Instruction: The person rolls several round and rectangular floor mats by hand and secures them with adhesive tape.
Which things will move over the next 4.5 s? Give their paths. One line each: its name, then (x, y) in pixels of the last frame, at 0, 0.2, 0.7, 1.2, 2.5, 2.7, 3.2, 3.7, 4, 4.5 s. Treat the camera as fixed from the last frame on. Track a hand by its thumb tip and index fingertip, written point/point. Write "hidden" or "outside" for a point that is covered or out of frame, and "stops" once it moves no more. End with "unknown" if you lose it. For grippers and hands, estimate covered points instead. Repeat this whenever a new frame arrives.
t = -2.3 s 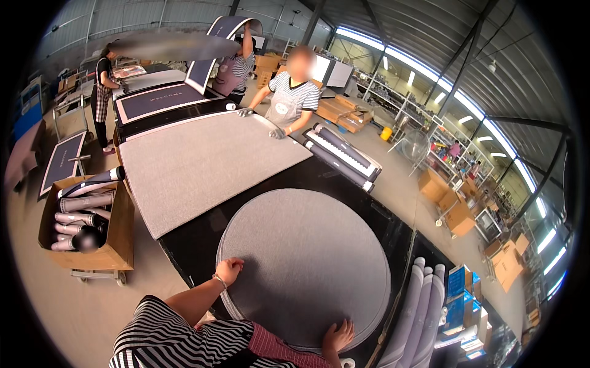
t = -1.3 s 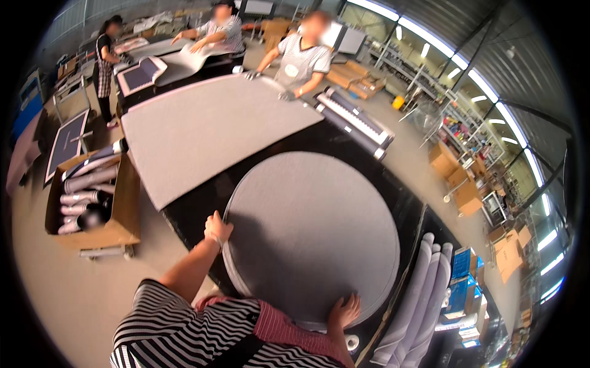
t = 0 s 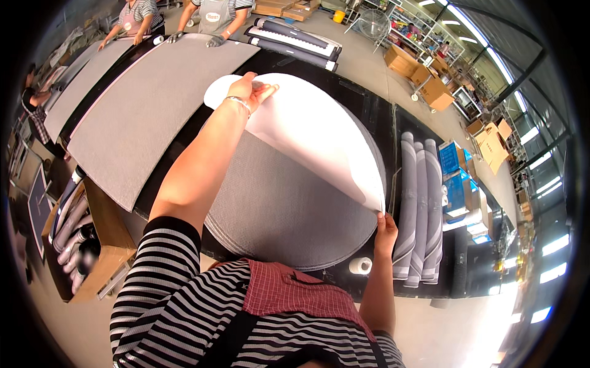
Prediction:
round gray floor mat: (309, 138) (308, 141) (295, 157) (294, 155) (300, 170) (300, 168) (300, 176) (294, 173) (291, 174) (290, 166)
left hand: (249, 73)/(262, 85) (240, 78)/(251, 90) (205, 149)/(218, 147) (252, 240)/(255, 224) (207, 211)/(208, 214) (207, 210)/(208, 213) (212, 218)/(214, 224) (258, 251)/(265, 243) (262, 249)/(267, 243) (281, 231)/(288, 211)
right hand: (379, 214)/(379, 212) (377, 210)/(376, 211) (364, 225)/(344, 220) (372, 209)/(375, 199) (359, 206)/(364, 182) (355, 205)/(358, 180) (376, 211)/(387, 198) (345, 235)/(350, 224) (300, 261)/(299, 248) (310, 219)/(313, 214)

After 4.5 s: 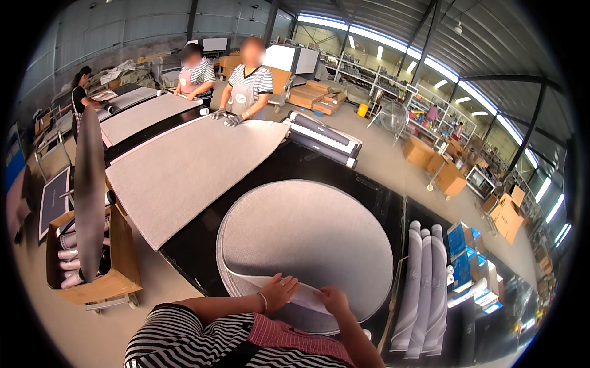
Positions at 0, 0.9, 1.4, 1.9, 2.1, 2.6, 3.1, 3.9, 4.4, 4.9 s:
left hand: (290, 299)/(300, 283) (285, 306)/(283, 304) (293, 298)/(287, 294) (289, 298)/(284, 292) (292, 297)/(289, 293) (288, 305)/(287, 296) (296, 289)/(289, 286) (299, 290)/(297, 280) (303, 279)/(295, 275) (307, 275)/(310, 266)
right hand: (318, 293)/(321, 290) (303, 314)/(305, 307) (306, 302)/(314, 303) (304, 301)/(313, 303) (306, 302)/(315, 302) (305, 307)/(310, 303) (310, 296)/(315, 295) (309, 294)/(312, 285) (313, 284)/(319, 275) (318, 271)/(322, 265)

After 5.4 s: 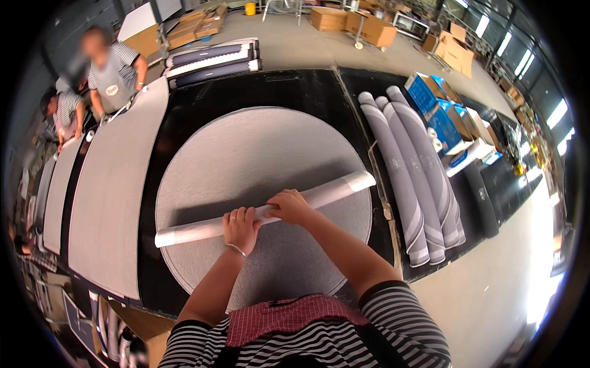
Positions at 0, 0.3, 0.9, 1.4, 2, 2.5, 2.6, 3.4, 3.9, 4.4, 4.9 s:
round gray floor mat: (265, 207) (262, 193) (254, 169) (242, 148) (248, 167) (282, 257) (281, 254) (284, 260) (274, 264) (273, 266) (279, 270)
roll of adhesive tape: hidden hidden hidden hidden hidden hidden hidden (371, 277) (323, 263) (279, 244) (299, 272)
left hand: (259, 220)/(252, 211) (251, 192)/(245, 195) (245, 167)/(236, 166) (238, 164)/(228, 148) (241, 187)/(235, 170) (273, 277)/(264, 248) (274, 273)/(264, 244) (274, 279)/(265, 255) (276, 279)/(267, 256) (277, 253)/(273, 247) (277, 253)/(281, 252)
right hand: (270, 214)/(268, 203) (266, 199)/(266, 189) (251, 168)/(254, 164) (242, 161)/(242, 139) (269, 179)/(260, 159) (288, 272)/(277, 245) (289, 267)/(277, 239) (372, 265)/(373, 256) (323, 250)/(319, 239) (284, 234)/(284, 228) (297, 256)/(299, 245)

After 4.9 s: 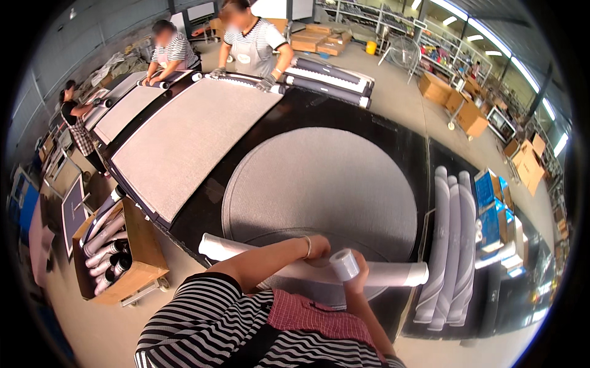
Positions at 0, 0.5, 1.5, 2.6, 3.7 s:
round gray floor mat: (312, 268) (314, 264) (313, 239) (317, 203) (305, 255)
roll of adhesive tape: (345, 265) (339, 264) (335, 250) (335, 202) hidden
left hand: (320, 253)/(322, 255) (334, 258)/(323, 260) (321, 254)/(320, 233) (324, 208)/(319, 190) (307, 266)/(308, 251)
right hand: (340, 259)/(347, 251) (336, 257)/(343, 251) (333, 241)/(335, 231) (332, 196)/(332, 186) (318, 253)/(318, 243)

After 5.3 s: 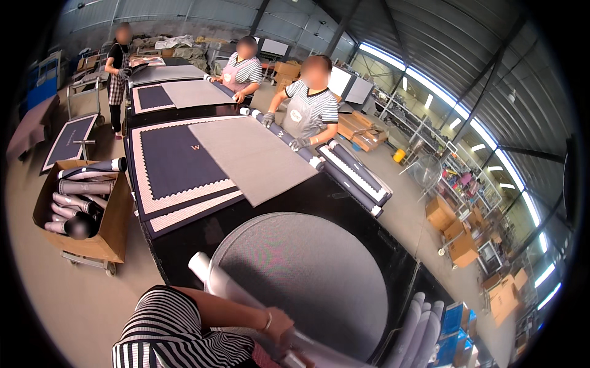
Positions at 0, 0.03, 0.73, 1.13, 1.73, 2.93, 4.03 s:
round gray floor mat: (286, 336) (281, 339) (303, 301) (310, 287) (278, 336) (312, 304) (307, 295)
roll of adhesive tape: (294, 361) (290, 364) (306, 324) (326, 292) (287, 362) (313, 308) (313, 318)
left hand: (276, 342)/(286, 326) (274, 345)/(283, 329) (305, 312)/(312, 289) (305, 301)/(317, 279) (274, 344)/(283, 329) (299, 308)/(315, 292) (303, 308)/(326, 299)
right hand: (287, 347)/(290, 340) (285, 349)/(288, 342) (306, 314)/(313, 307) (325, 290)/(330, 282) (287, 352)/(290, 344) (310, 307)/(316, 300) (313, 314)/(316, 308)

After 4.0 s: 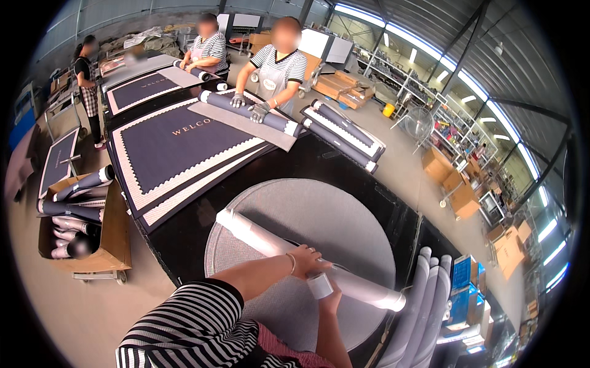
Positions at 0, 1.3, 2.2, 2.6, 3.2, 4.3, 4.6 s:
round gray floor mat: (310, 263) (315, 259) (363, 280) (452, 266) (433, 318) (429, 323) (429, 323)
round gray floor mat: (306, 239) (306, 239) (306, 239) (306, 239) (306, 239) (344, 295) (339, 284)
roll of adhesive tape: (320, 286) (292, 343) (325, 360) (337, 365) stops
left hand: (308, 277)/(330, 265) (312, 274)/(331, 258) (327, 282)/(354, 266) (424, 295)/(431, 247) (245, 286)/(249, 269) (219, 273)/(214, 259) (218, 273)/(213, 258)
right hand: (318, 282)/(321, 276) (308, 339)/(310, 335) (339, 354)/(350, 348) (336, 351)/(367, 339) (398, 361)/(417, 358) (343, 322)/(358, 311) (312, 314)/(322, 296)

